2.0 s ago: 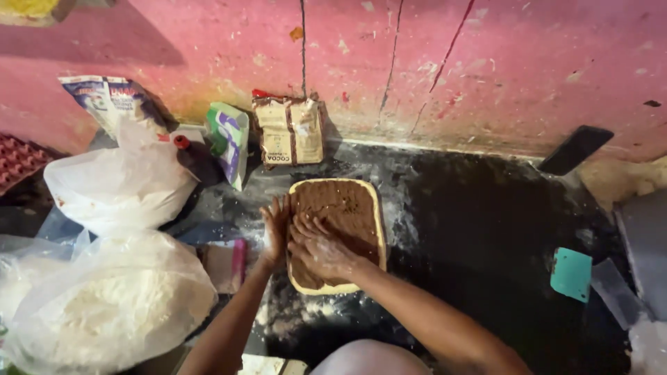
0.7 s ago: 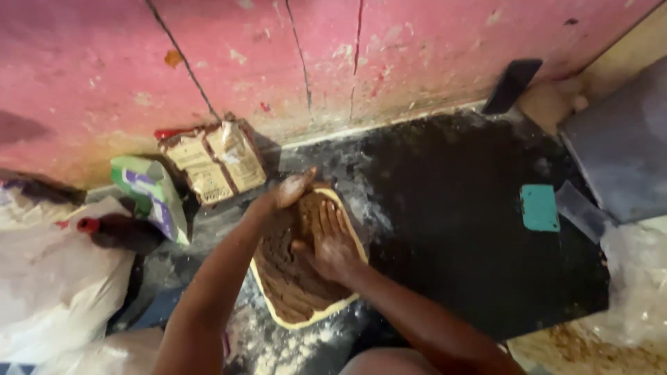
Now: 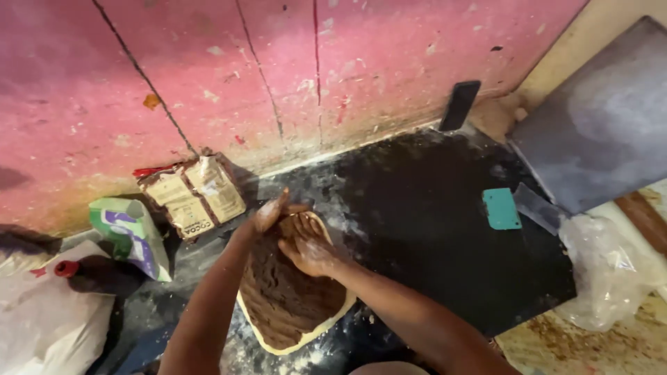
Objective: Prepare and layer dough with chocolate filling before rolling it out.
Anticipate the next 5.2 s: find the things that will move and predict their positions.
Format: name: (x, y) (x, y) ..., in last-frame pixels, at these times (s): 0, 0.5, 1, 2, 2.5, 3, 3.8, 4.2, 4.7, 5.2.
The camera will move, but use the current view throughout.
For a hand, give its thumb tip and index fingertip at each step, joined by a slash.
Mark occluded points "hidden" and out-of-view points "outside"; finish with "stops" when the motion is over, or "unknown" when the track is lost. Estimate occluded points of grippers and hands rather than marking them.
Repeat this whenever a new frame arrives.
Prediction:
teal plastic dough scraper: (501, 208) (501, 208) (512, 209) (473, 220) (476, 253) (476, 253) (476, 253) (476, 253) (476, 253) (474, 241)
left hand: (287, 188)/(306, 208) (315, 243)/(300, 213) (328, 284)/(304, 256) (333, 298)/(300, 260) (321, 288)/(306, 262) (317, 273)/(297, 251) (295, 246)/(271, 223) (303, 248)/(287, 227) (241, 328)/(219, 315) (324, 318)/(299, 294)
right hand: (287, 244)/(294, 219) (320, 249)/(327, 224) (494, 228)/(518, 213) (475, 213)/(479, 200) (338, 255)/(333, 231) (346, 228)/(339, 221) (329, 211)/(321, 202) (315, 225)/(312, 211) (417, 263)/(415, 246) (461, 245)/(488, 211)

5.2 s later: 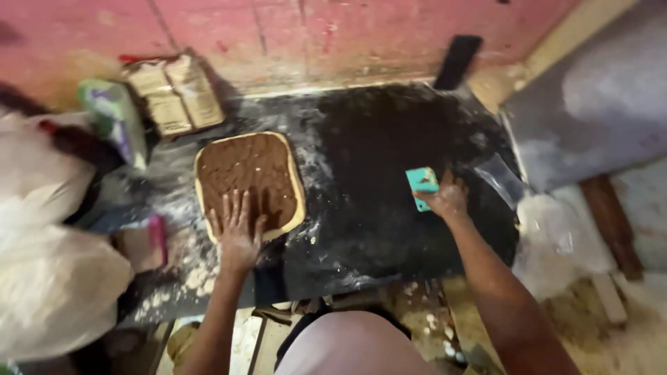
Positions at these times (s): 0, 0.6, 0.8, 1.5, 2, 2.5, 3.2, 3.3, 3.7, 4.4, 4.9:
teal plastic dough scraper: (423, 187) (396, 199) (405, 214) (318, 204) (285, 171) (293, 154) (263, 111) (251, 109) (228, 116) (186, 131) (163, 150)
left hand: (261, 219)/(242, 193) (257, 281)/(241, 254) (243, 275)/(233, 248) (273, 226)/(269, 194) (273, 206)/(269, 176) (260, 183)/(260, 155) (240, 163)/(234, 136) (234, 174)/(236, 143) (231, 179)/(233, 146) (236, 191)/(219, 161) (234, 193)/(228, 166)
right hand: (413, 192)/(447, 165) (405, 207)/(408, 198) (402, 220)/(410, 213) (323, 206)/(330, 212) (300, 183)/(302, 187) (298, 167)/(300, 171) (270, 118)/(280, 121) (261, 115)/(273, 118) (226, 130)/(232, 129) (200, 133)/(221, 135) (170, 149)/(175, 143)

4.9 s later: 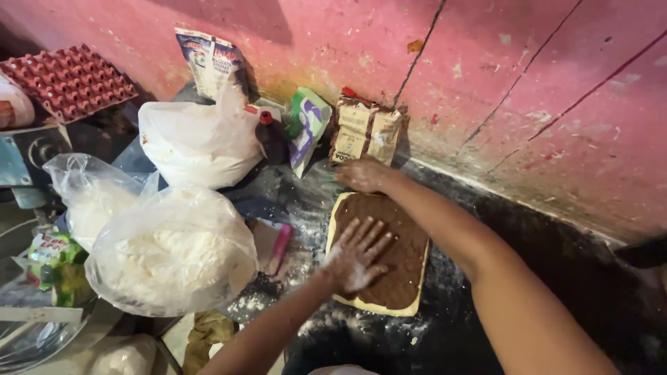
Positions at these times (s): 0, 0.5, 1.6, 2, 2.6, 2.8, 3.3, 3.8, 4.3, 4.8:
teal plastic dough scraper: (338, 184) hidden (356, 298) (338, 321) (386, 330) (388, 316) (404, 273) (418, 235) (392, 201) hidden
left hand: (388, 267)/(391, 234) (392, 283)/(391, 249) (374, 261)/(386, 236) (374, 273)/(397, 260) (400, 301)/(424, 289) (389, 310)/(415, 289) (416, 266)/(425, 239) (409, 241)/(412, 210) (386, 240)/(388, 211) (343, 210)/(341, 188)
right hand: (336, 180)/(340, 174) (333, 208)/(325, 213) (364, 322)/(366, 293) (351, 321)/(351, 306) (394, 329)/(399, 302) (404, 327)/(402, 303) (424, 290)/(425, 291) (416, 250)/(422, 252) (406, 209)/(399, 205) (366, 189)/(367, 185)

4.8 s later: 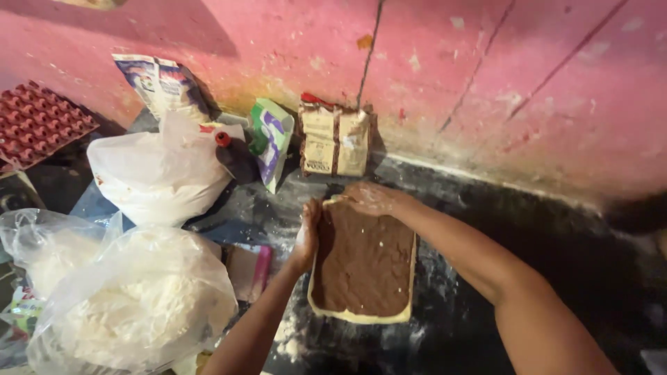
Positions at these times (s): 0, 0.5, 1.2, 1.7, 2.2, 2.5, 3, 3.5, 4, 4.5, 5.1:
teal plastic dough scraper: hidden hidden (317, 232) (303, 264) (318, 290) (393, 241) (458, 301) stops
left hand: (323, 221)/(317, 199) (313, 234)/(306, 218) (279, 298)/(288, 277) (296, 305)/(288, 284) (296, 308)/(287, 285) (308, 281)/(304, 252) (309, 215)/(317, 198) (310, 187)/(327, 177) (343, 208)/(345, 191) (352, 241)/(359, 219) (262, 330)/(266, 303)
right hand: (341, 197)/(342, 193) (318, 192)/(311, 188) (321, 223)/(313, 223) (315, 250)/(306, 258) (332, 284)/(312, 295) (396, 259)/(400, 244) (390, 266)/(408, 232) (363, 201)/(348, 199) (362, 225)/(365, 211) (384, 255)/(394, 232) (346, 297)/(358, 275)

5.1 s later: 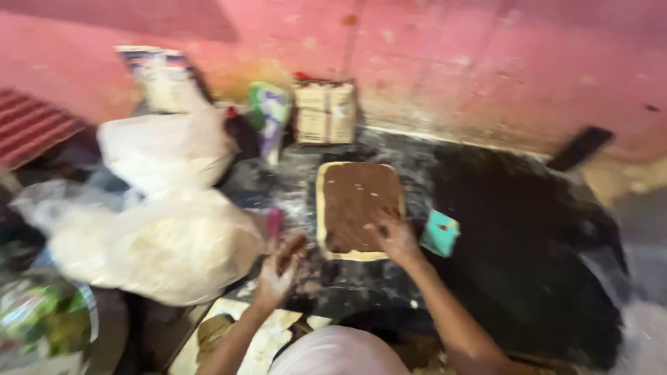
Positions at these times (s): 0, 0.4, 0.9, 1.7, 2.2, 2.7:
left hand: (302, 255)/(302, 236) (265, 274)/(268, 271) (272, 241)/(286, 237) (121, 239)/(159, 223) (194, 207)/(182, 196) (246, 232)/(241, 203)
right hand: (367, 233)/(374, 217) (220, 251)/(212, 245) (198, 209)/(200, 207) (429, 229)/(419, 218) (450, 236)/(447, 236) (431, 241)/(431, 241)

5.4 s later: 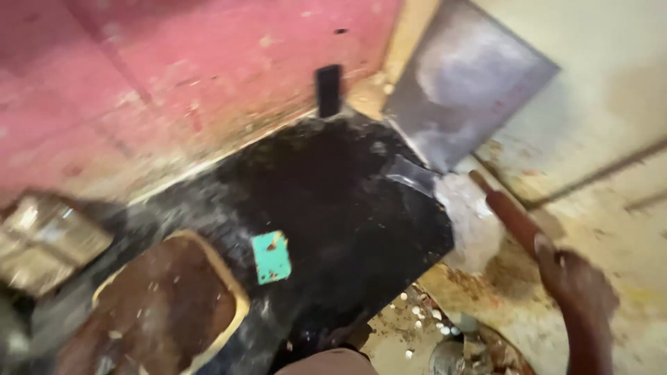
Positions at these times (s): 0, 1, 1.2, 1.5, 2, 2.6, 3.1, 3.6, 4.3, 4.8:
teal plastic dough scraper: (271, 257) (271, 257) (271, 257) (271, 257) (271, 257) (271, 257) (271, 257) (273, 239) (154, 242) hidden
wooden rolling pin: (516, 222) (136, 310) (113, 274) (134, 286) (172, 286) (207, 323) (332, 204) (320, 188) stops
right hand: (542, 248)/(554, 256) (175, 275)/(166, 245) (140, 226)/(130, 195) (166, 252)/(156, 227) (213, 250)/(207, 237) (256, 296)/(247, 279) (348, 242)/(356, 226) (266, 238)/(272, 210) (163, 235)/(152, 233) (120, 256)/(125, 252)

